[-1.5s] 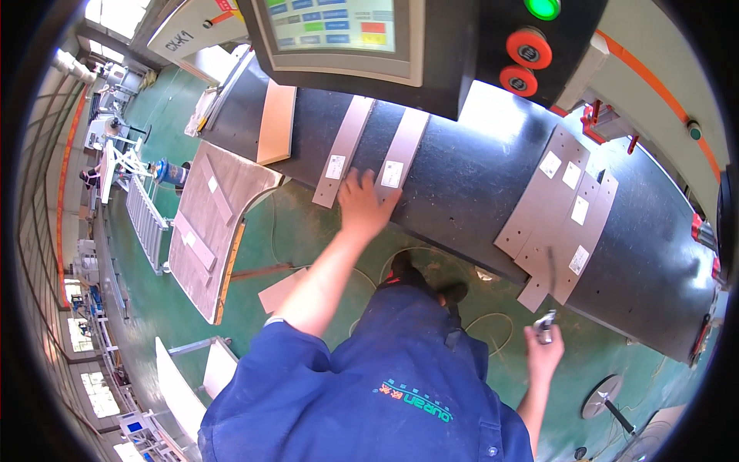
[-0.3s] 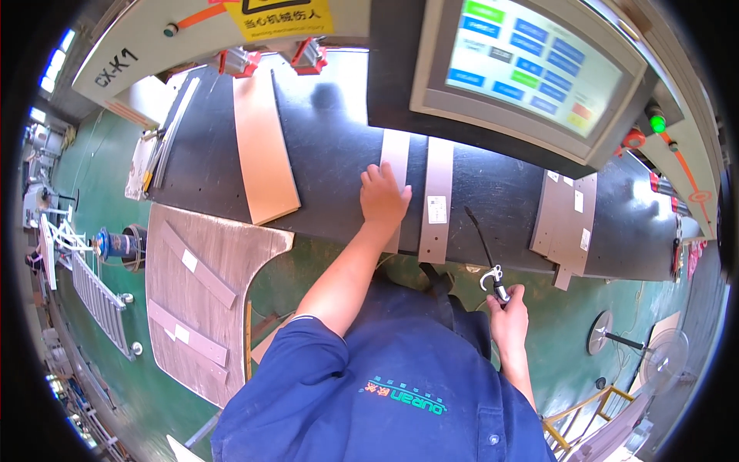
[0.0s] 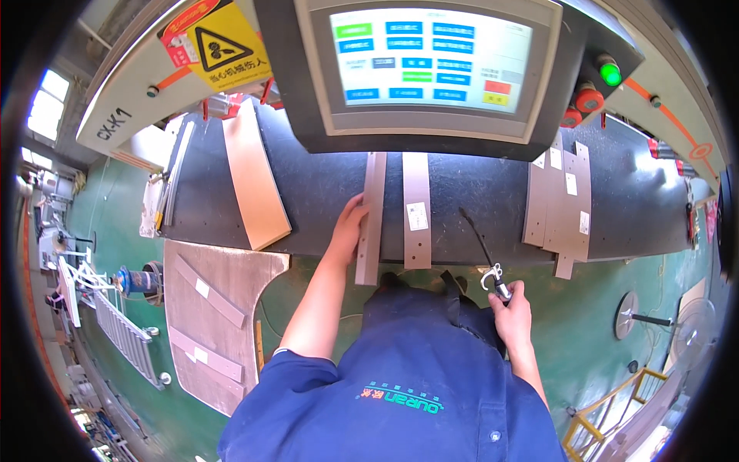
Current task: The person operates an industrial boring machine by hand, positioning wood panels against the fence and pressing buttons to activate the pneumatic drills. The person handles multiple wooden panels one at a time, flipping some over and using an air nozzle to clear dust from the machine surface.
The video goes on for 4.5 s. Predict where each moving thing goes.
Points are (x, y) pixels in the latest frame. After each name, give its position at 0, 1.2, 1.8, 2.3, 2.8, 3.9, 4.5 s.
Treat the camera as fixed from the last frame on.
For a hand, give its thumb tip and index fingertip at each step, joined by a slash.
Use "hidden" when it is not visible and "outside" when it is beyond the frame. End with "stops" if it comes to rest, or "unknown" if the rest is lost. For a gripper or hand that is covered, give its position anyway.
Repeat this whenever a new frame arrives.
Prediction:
air blow gun with long black nozzle: (494, 273) (485, 272) (494, 270) (499, 270) (501, 274) (419, 263) (427, 269)
narrow brown labeled wood strip: (372, 215) (368, 238) (375, 209) (403, 206) (399, 194) (404, 186) (404, 186)
left hand: (368, 206)/(366, 193) (348, 278)/(360, 248) (379, 203)/(359, 182) (434, 202)/(404, 177) (423, 183)/(394, 169) (285, 237)/(258, 233) (259, 303)/(244, 310)
right hand: (492, 297)/(508, 292) (484, 293)/(496, 289) (489, 290)/(501, 288) (493, 291)/(504, 288) (503, 297)/(516, 292) (430, 285)/(439, 277) (440, 284)/(446, 273)

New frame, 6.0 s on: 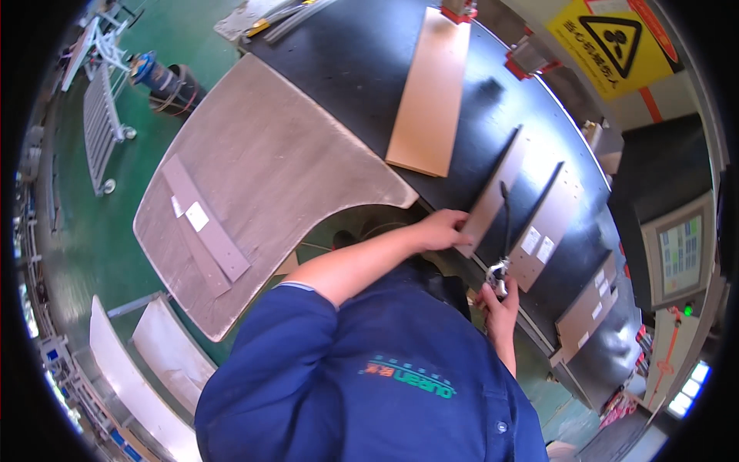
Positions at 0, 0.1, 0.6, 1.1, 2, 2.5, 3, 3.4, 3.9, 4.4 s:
air blow gun with long black nozzle: (500, 269) (506, 275) (490, 259) (466, 243) (492, 297) (488, 281) (485, 259) (490, 267) (489, 274) (488, 279)
narrow brown labeled wood strip: (494, 194) (511, 198) (530, 208) stops
narrow brown labeled wood strip: (202, 218) (202, 218) (202, 218) (231, 188) (472, 104) (457, 86) (475, 84) (498, 69) hidden hidden
wide tan wooden board: (431, 92) (431, 92) (431, 92) (431, 92) (431, 92) (424, 74) (440, 77) (466, 62) (466, 51) (465, 48)
left hand: (472, 240)/(477, 227) (489, 249)/(489, 227) (361, 181)/(348, 170) (255, 189)/(224, 187) (474, 117)/(464, 99) (450, 87)/(436, 69) (402, 143)/(424, 100) (467, 130)/(470, 92) (491, 105)/(489, 77) (489, 94)/(490, 69)
right hand: (485, 286)/(493, 282) (488, 290)/(497, 285) (478, 275)/(486, 273) (457, 266)/(466, 255) (477, 308)/(486, 310) (473, 297)/(483, 298) (473, 277)/(483, 276) (477, 282)/(486, 282) (477, 286)/(487, 288) (475, 293)/(485, 295)

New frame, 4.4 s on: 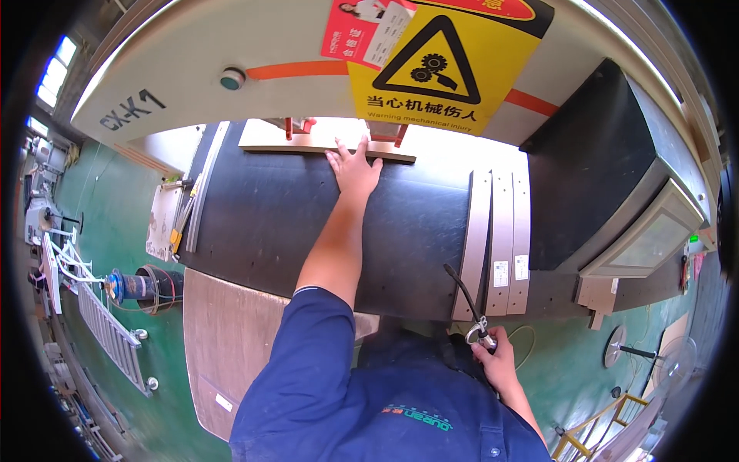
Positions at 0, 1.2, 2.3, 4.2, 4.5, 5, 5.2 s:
air blow gun with long black nozzle: (479, 327) (450, 325) (394, 316) (429, 323) (429, 327) (423, 328) (433, 323)
narrow brown labeled wood strip: (227, 405) (227, 405) (245, 401) (302, 320) (303, 315) stops
left hand: (379, 159)/(364, 136) (265, 123)/(242, 75) (272, 388)/(256, 398) (307, 322)/(298, 300) (314, 318)/(299, 296) stops
right hand: (472, 347)/(484, 340) (446, 345)/(456, 338) (403, 334)/(411, 327) (429, 342)/(439, 337) (430, 347)/(439, 346) (425, 351)/(435, 345) (431, 345)/(446, 342)

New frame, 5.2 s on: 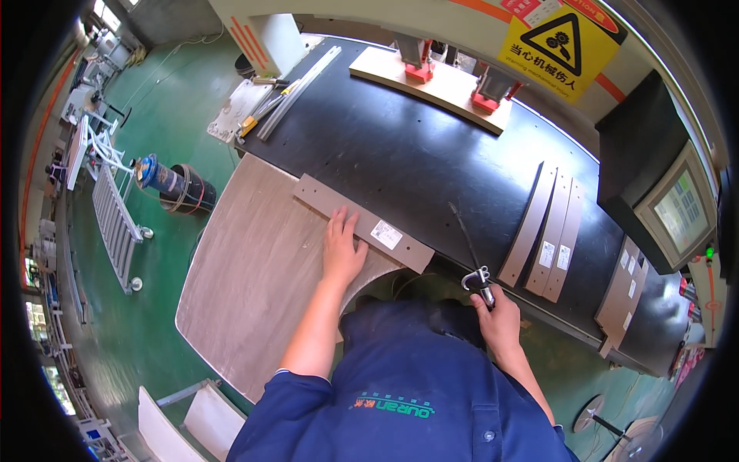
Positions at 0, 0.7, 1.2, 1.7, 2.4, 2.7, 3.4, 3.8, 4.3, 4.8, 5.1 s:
air blow gun with long black nozzle: (480, 275) (503, 276) (503, 271) (501, 272) (495, 275) stops
right hand: (473, 297)/(486, 300) (495, 289)/(491, 307) (494, 283)/(492, 303) (491, 284)/(491, 303) (484, 288)/(485, 307) stops

